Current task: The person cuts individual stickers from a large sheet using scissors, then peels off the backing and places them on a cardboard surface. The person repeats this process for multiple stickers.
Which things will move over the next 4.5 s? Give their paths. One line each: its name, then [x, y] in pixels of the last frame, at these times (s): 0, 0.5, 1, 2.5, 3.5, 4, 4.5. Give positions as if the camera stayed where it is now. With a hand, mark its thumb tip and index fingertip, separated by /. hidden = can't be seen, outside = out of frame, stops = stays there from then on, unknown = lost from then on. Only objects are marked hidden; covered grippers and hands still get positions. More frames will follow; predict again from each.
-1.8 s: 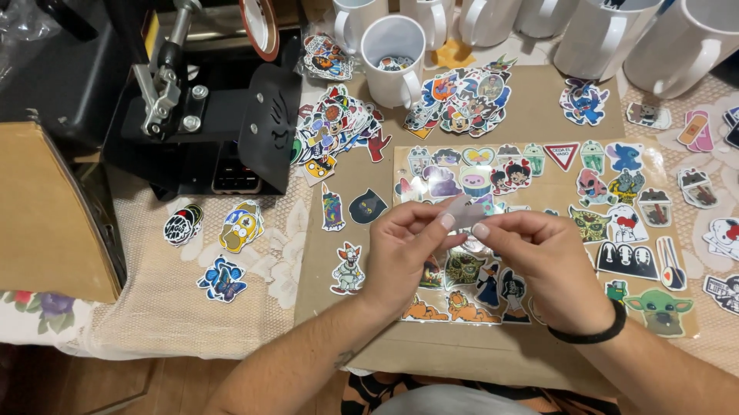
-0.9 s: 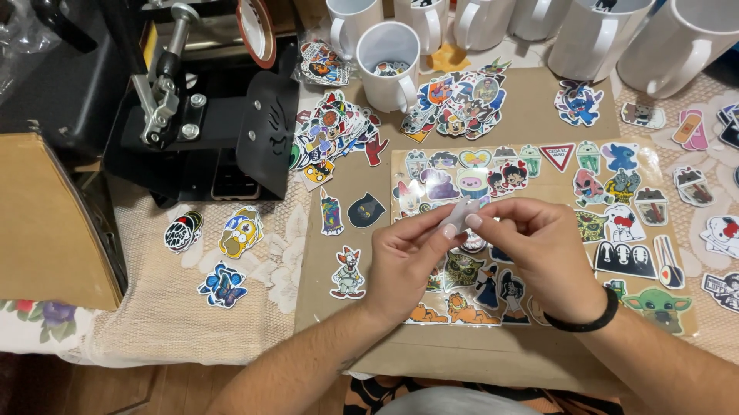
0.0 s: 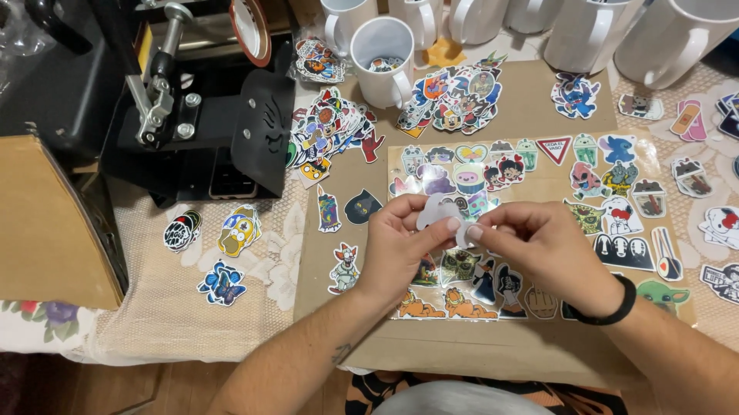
clown sticker with white backing: [443, 216] [541, 157] [559, 163] [538, 176] stops
roll of clear packing tape: hidden hidden hidden hidden hidden outside [679, 201]
left hand: [453, 223]/[445, 205] [415, 192]/[436, 193] [397, 183]/[411, 185] [413, 193]/[428, 196] [395, 179]/[405, 176] [396, 189]/[408, 190] [481, 275]/[471, 173]
right hand: [475, 232]/[476, 240] [562, 186]/[551, 186] [573, 179]/[574, 175] [534, 154]/[543, 149] unknown

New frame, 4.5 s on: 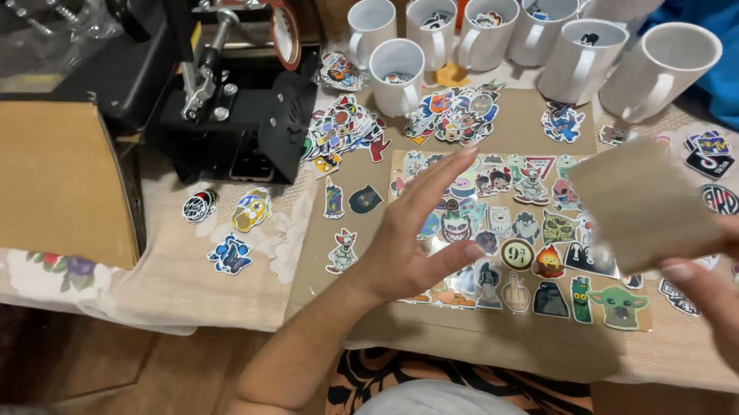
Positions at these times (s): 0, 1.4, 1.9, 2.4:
roll of clear packing tape: [647, 205] [556, 129] [485, 94] [407, 55]
middle-finger hand sticker: [516, 295] [516, 295] [529, 285] [544, 274]
left hand: [468, 235]/[468, 155] [564, 178]/[542, 76] unknown
right hand: [647, 276]/[646, 237] [566, 245]/[643, 150] [516, 301]/[504, 295] [572, 280]/[563, 243]

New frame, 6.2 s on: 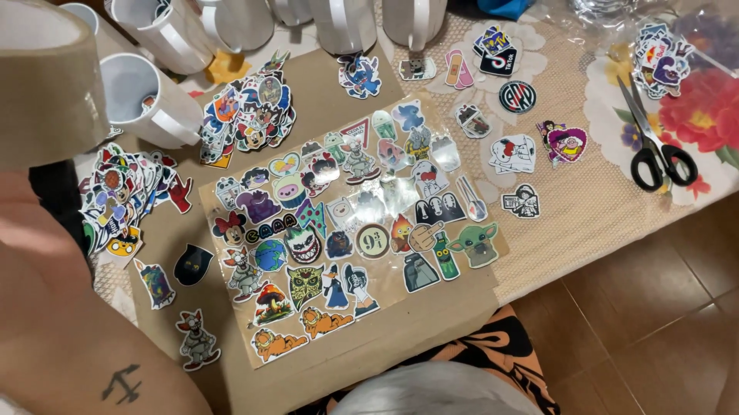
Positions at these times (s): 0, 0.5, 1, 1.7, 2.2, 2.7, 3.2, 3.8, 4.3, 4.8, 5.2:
roll of clear packing tape: [46, 83] [21, 80] [239, 134] [299, 216] [254, 321] [225, 227] [254, 227] [271, 236] [260, 252] [253, 263] [231, 272]
left hand: outside/[16, 238] [20, 122]/outside [273, 202]/[173, 66] [210, 370]/[218, 279] [194, 277]/[116, 199] [135, 247]/[94, 148] [180, 221]/[121, 152] [163, 243]/[122, 166] [106, 266]/[129, 183] [94, 290]/[110, 196] [91, 270]/[82, 200]

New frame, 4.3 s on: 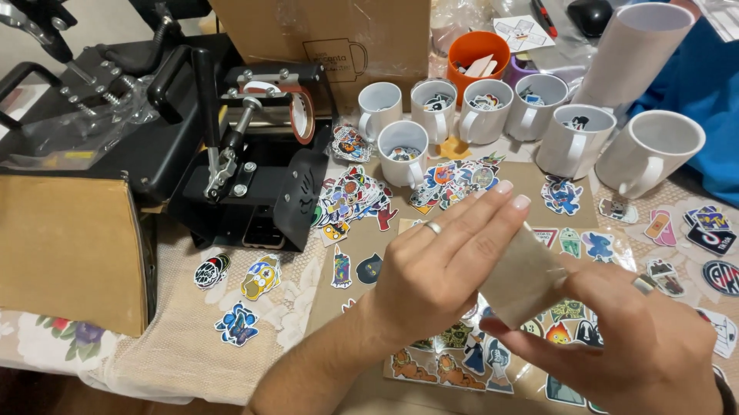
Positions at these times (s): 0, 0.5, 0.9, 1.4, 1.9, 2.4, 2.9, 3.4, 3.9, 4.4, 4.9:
left hand: [468, 239]/[520, 207] [476, 249]/[515, 210] [480, 238]/[503, 206] [493, 235]/[509, 211] [494, 240]/[513, 213] [511, 248]/[523, 225] [515, 243]/[525, 220] [500, 233]/[510, 205] [502, 235]/[515, 208] [509, 237]/[517, 212] [500, 235]/[510, 207]
right hand: [495, 323]/[567, 270] [496, 330]/[563, 272] [485, 340]/[562, 267] [544, 306]/[541, 278] [558, 299]/[551, 296] [546, 291]/[554, 275] [554, 282]/[555, 265] [583, 280]/[544, 266] [553, 282]/[546, 277] [551, 279]/[557, 271] [549, 277]/[570, 268]

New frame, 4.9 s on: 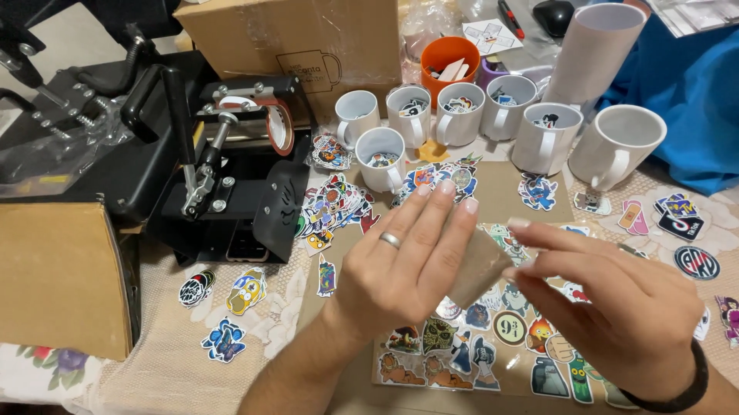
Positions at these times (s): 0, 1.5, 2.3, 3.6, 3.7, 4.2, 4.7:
roll of clear packing tape: [478, 267] [504, 237] [507, 243] [506, 235] [519, 233] [455, 260] [471, 261]
left hand: [462, 237]/[469, 210] [418, 245]/[456, 203] [450, 235]/[454, 241] [443, 257]/[456, 252] [455, 286]/[464, 280] [410, 205]/[406, 213] [460, 212]/[462, 218]
right hand: [514, 275]/[533, 265] [496, 305]/[512, 293] [484, 298]/[506, 296] [484, 289]/[523, 289] [488, 276]/[528, 281] [460, 312]/[475, 273] [455, 298]/[473, 256]

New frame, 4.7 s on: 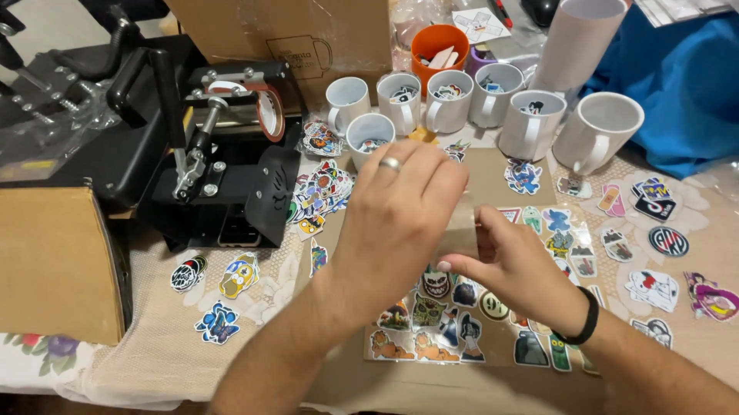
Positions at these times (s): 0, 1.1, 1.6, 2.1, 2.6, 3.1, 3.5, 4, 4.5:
roll of clear packing tape: [457, 234] [481, 280] [472, 287] [465, 296] [442, 299] [440, 294] [417, 309] [296, 327] [248, 315]
black-handled scissors: hidden outside outside outside [574, 269] [565, 272] [518, 273] [392, 285] [356, 271]
left hand: [446, 182]/[449, 188] [477, 202]/[475, 214] [463, 214]/[472, 234] [477, 216]/[468, 234] [443, 225]/[456, 240] [448, 229]/[456, 242] [408, 235]/[411, 250] [300, 267]/[293, 279] [248, 263]/[247, 272]
right hand: [443, 273]/[460, 233] outside unknown

